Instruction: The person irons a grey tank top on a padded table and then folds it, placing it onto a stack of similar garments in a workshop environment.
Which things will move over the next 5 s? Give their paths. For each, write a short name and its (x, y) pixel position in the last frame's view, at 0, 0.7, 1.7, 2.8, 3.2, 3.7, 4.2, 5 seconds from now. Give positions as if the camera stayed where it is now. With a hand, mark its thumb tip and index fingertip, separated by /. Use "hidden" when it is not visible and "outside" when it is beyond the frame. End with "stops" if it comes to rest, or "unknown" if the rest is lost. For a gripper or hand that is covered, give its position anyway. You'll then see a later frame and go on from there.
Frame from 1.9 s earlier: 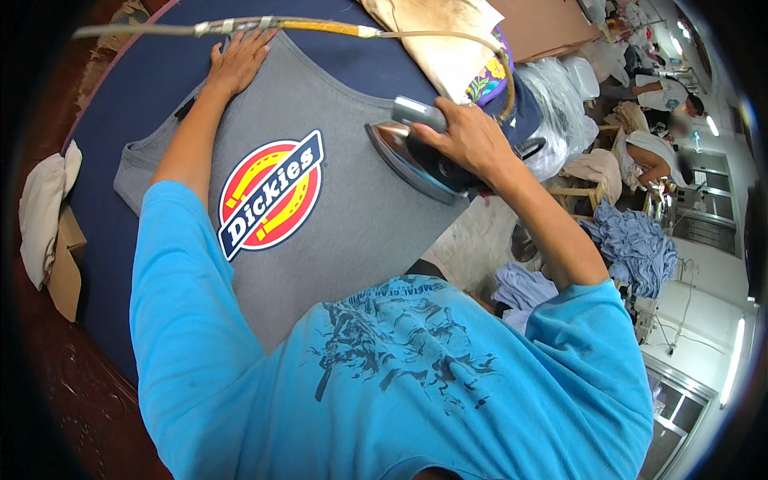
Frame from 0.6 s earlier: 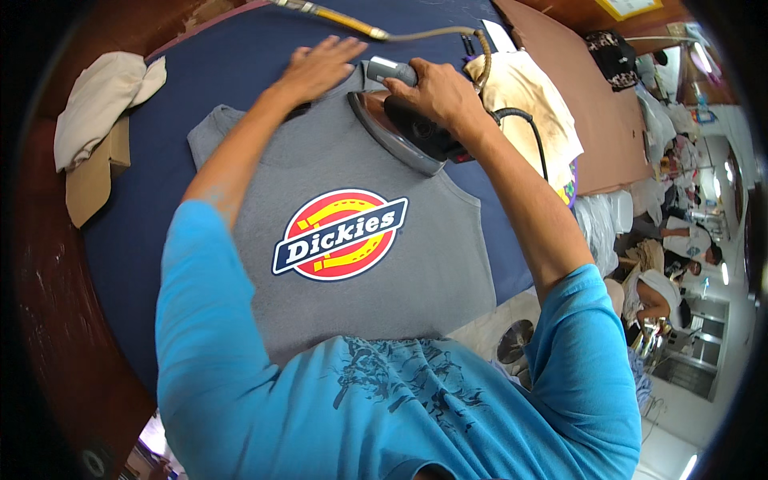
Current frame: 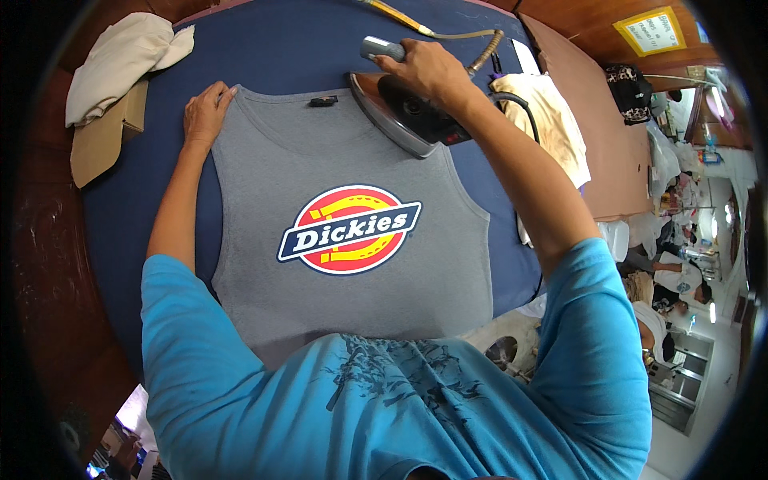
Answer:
steam iron: (406, 110) (400, 110) (441, 107) (425, 91) (418, 83) (398, 108) (442, 123) (460, 198)
left hand: (234, 88)/(223, 96) (238, 91)/(226, 96) (238, 91)/(225, 97) (238, 92)/(224, 98) (238, 90)/(224, 98) (237, 90)/(223, 98) (238, 93)/(223, 100) (418, 90)/(427, 73)
right hand: (381, 62)/(404, 61) (373, 60)/(397, 59) (436, 57)/(456, 58) (404, 40)/(422, 34) (397, 36)/(415, 29) (372, 67)/(387, 56) (436, 74)/(458, 74) (462, 157)/(482, 160)

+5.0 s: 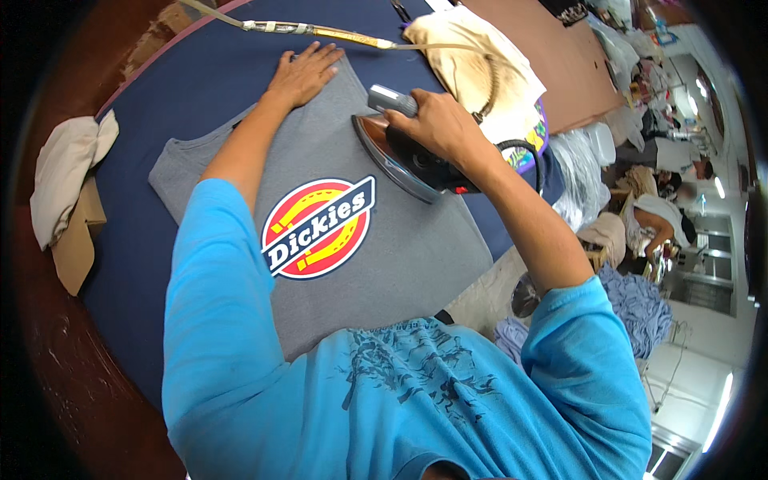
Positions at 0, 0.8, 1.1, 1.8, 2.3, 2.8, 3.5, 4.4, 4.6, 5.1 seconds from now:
steam iron: (408, 154) (390, 97) (387, 93) (482, 230) (538, 223) (374, 195) (205, 150) (195, 182) (194, 213) (203, 281)
left hand: (334, 69)/(337, 49) (324, 65)/(334, 46) (323, 61)/(334, 44) (333, 65)/(330, 41) (315, 324)/(295, 308) (221, 318)/(223, 319) (230, 314)/(231, 319) (221, 314)/(223, 320) (222, 313)/(222, 319) (221, 324)/(219, 325)
right hand: (391, 113)/(417, 107) (364, 41)/(390, 41) (360, 42)/(388, 42) (480, 199)/(495, 183) (540, 203)/(547, 179) (337, 182)/(342, 128) (146, 137)/(170, 112) (149, 188)/(150, 161) (160, 231)/(153, 199) (210, 304)/(187, 276)

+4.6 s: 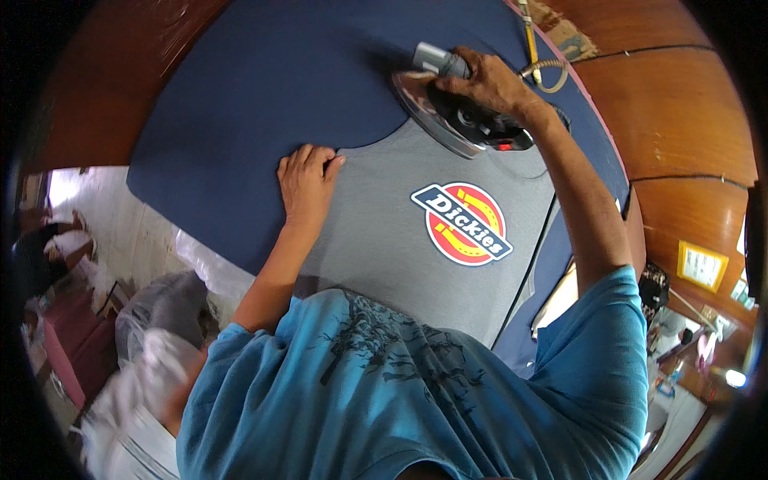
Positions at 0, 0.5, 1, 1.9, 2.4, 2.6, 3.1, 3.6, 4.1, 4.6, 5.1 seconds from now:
steam iron: (456, 112) (406, 138) (383, 155) (467, 116) (461, 114) (482, 114) (481, 110) (488, 87) (475, 89) (537, 127) (524, 145)
left hand: (340, 157)/(329, 159) (328, 159)/(320, 157) (295, 265)/(284, 249) (389, 147)/(384, 109) (370, 142)/(366, 107) unknown
right hand: (436, 78)/(448, 60) (391, 153)/(395, 115) (368, 173)/(355, 138) (449, 69)/(466, 60) (447, 74)/(460, 63) (483, 70)/(495, 72) (488, 62)/(499, 64) (498, 44)/(505, 51) (474, 37)/(487, 41) (548, 89)/(549, 73) (526, 106)/(537, 105)

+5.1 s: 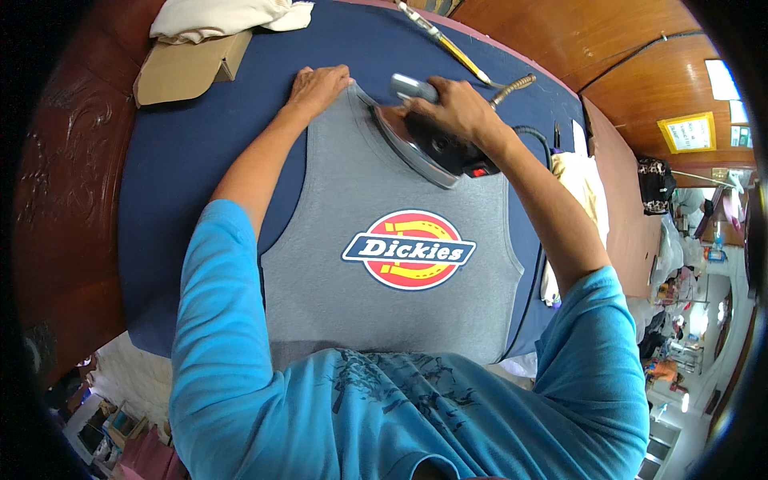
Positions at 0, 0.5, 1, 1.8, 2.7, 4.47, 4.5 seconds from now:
steam iron: (433, 140) (423, 128) (455, 162) (407, 133) (490, 168) (577, 277) (580, 269)
left hand: (352, 78)/(339, 79) (351, 75)/(338, 77) (350, 77)/(335, 81) (348, 76)/(334, 79) (348, 77)/(334, 82) (254, 242)/(241, 220) (249, 266)/(234, 247)
right hand: (410, 102)/(427, 89) (393, 83)/(409, 76) (445, 132)/(459, 122) (382, 88)/(400, 80) (489, 128)/(500, 126) (592, 243)/(600, 234) (595, 237)/(603, 229)

